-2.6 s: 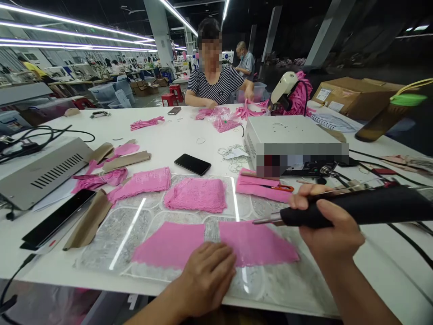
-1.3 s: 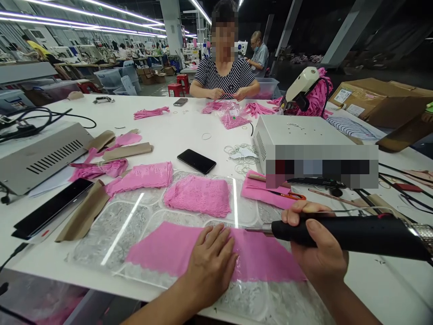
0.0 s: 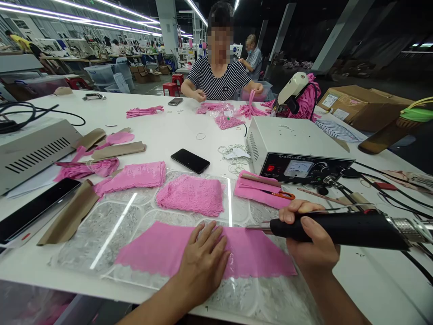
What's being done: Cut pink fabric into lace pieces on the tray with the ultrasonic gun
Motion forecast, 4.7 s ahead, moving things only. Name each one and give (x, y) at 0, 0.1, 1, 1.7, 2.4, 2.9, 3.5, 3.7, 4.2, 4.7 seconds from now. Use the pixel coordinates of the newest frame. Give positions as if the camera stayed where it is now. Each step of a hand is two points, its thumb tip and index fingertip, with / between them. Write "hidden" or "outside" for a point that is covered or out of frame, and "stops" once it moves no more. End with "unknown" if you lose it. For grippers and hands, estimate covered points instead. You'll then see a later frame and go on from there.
black ultrasonic gun: (350, 228) (350, 228) (372, 227) (416, 245) (403, 248) (405, 248) outside outside outside outside
left hand: (225, 249)/(230, 240) (226, 248)/(230, 240) (226, 246)/(232, 240) (229, 250)/(237, 242) stops
right hand: (302, 218)/(302, 216) (302, 218)/(301, 216) (326, 216)/(323, 212) (358, 228)/(353, 223) (347, 232)/(344, 229) (349, 233)/(345, 229) (371, 245)/(366, 239) (378, 251)/(376, 246) (384, 256)/(379, 251) (401, 271)/(399, 266)

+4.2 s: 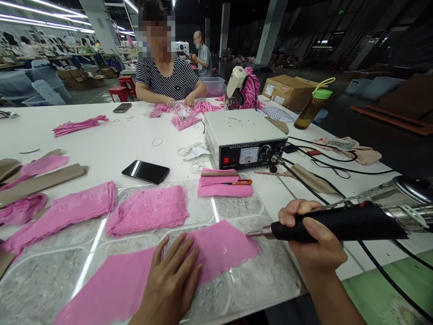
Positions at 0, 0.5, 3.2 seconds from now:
black ultrasonic gun: (350, 224) (368, 234) hidden
pink lace piece: (223, 247) (223, 247) (142, 284)
left hand: (195, 261)/(201, 249) (196, 260)/(203, 250) (94, 295)/(89, 302)
right hand: (307, 220)/(304, 216) (319, 228)/(318, 224) (193, 324)/(188, 308)

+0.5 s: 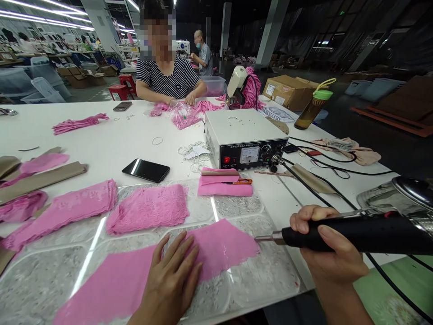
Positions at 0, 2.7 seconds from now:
pink lace piece: (223, 246) (142, 282)
left hand: (196, 259)/(203, 248) (94, 293)/(89, 300)
right hand: (318, 227)/(317, 223) (192, 322)/(187, 306)

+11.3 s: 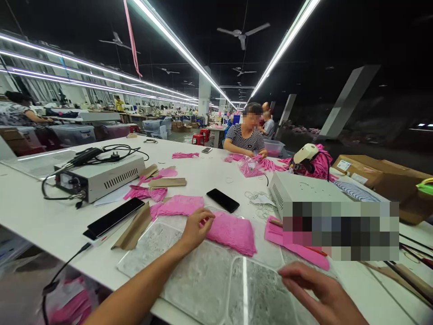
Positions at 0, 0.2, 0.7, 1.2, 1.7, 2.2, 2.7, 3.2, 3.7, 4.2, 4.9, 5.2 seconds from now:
small pink fabric scrap: hidden hidden hidden hidden (310, 239) (360, 269) stops
pink lace piece: hidden hidden hidden hidden hidden hidden (230, 227) (233, 227) (230, 227) (214, 262) (207, 267) (207, 267)
left hand: (212, 217)/(217, 219) (216, 217)/(219, 219) (218, 239)/(221, 233) (218, 228)/(220, 234) (217, 225)/(220, 231) (217, 226)/(220, 231) (217, 224)/(220, 229) (219, 227)/(221, 231) (214, 221)/(218, 224) (189, 257)/(195, 265) (207, 237)/(211, 235) (209, 230)/(211, 233)
right hand: (282, 281)/(276, 283) (254, 239)/(252, 239) (248, 240)/(246, 243) (251, 232)/(251, 238) (313, 224)/(312, 228) (280, 234)/(280, 231) (245, 237)/(244, 242) (248, 234)/(247, 239) (248, 235)/(244, 233) (229, 287)/(221, 294) (230, 241)/(228, 244) (231, 237)/(230, 242)

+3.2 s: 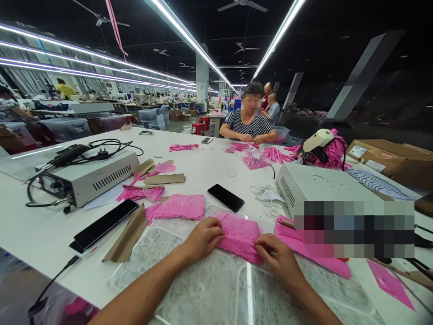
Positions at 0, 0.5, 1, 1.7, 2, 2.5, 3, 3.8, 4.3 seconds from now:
pink lace piece: (239, 237) (236, 238) (218, 282) (210, 288) stops
pink lace piece: hidden hidden hidden hidden (232, 232) (236, 231) (232, 236) (300, 271) (316, 290)
left hand: (222, 235)/(225, 240) (217, 229)/(222, 232) (189, 273)/(196, 284) (210, 245)/(214, 243) (212, 237)/(214, 241) (228, 255)/(225, 241) (216, 233)/(221, 234) (215, 232)/(220, 236) (297, 324)/(307, 304)
right hand: (257, 244)/(255, 248) (258, 247)/(252, 242) (237, 310)/(228, 319) (236, 252)/(233, 254) (236, 247)/(235, 250) (235, 247)/(236, 251) (230, 247)/(231, 235) (341, 294)/(341, 300) outside/(350, 312)

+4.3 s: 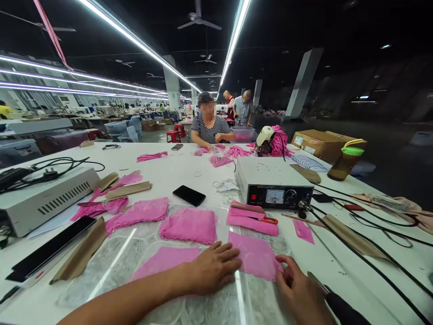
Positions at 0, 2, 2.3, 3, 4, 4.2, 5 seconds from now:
pink lace piece: (254, 255) hidden (240, 258) stops
right hand: (278, 270)/(276, 263) (248, 231)/(249, 225) (245, 218)/(247, 213) (256, 214)/(251, 214) (245, 213)/(242, 218) (246, 213)/(243, 220) (247, 217)/(240, 214)

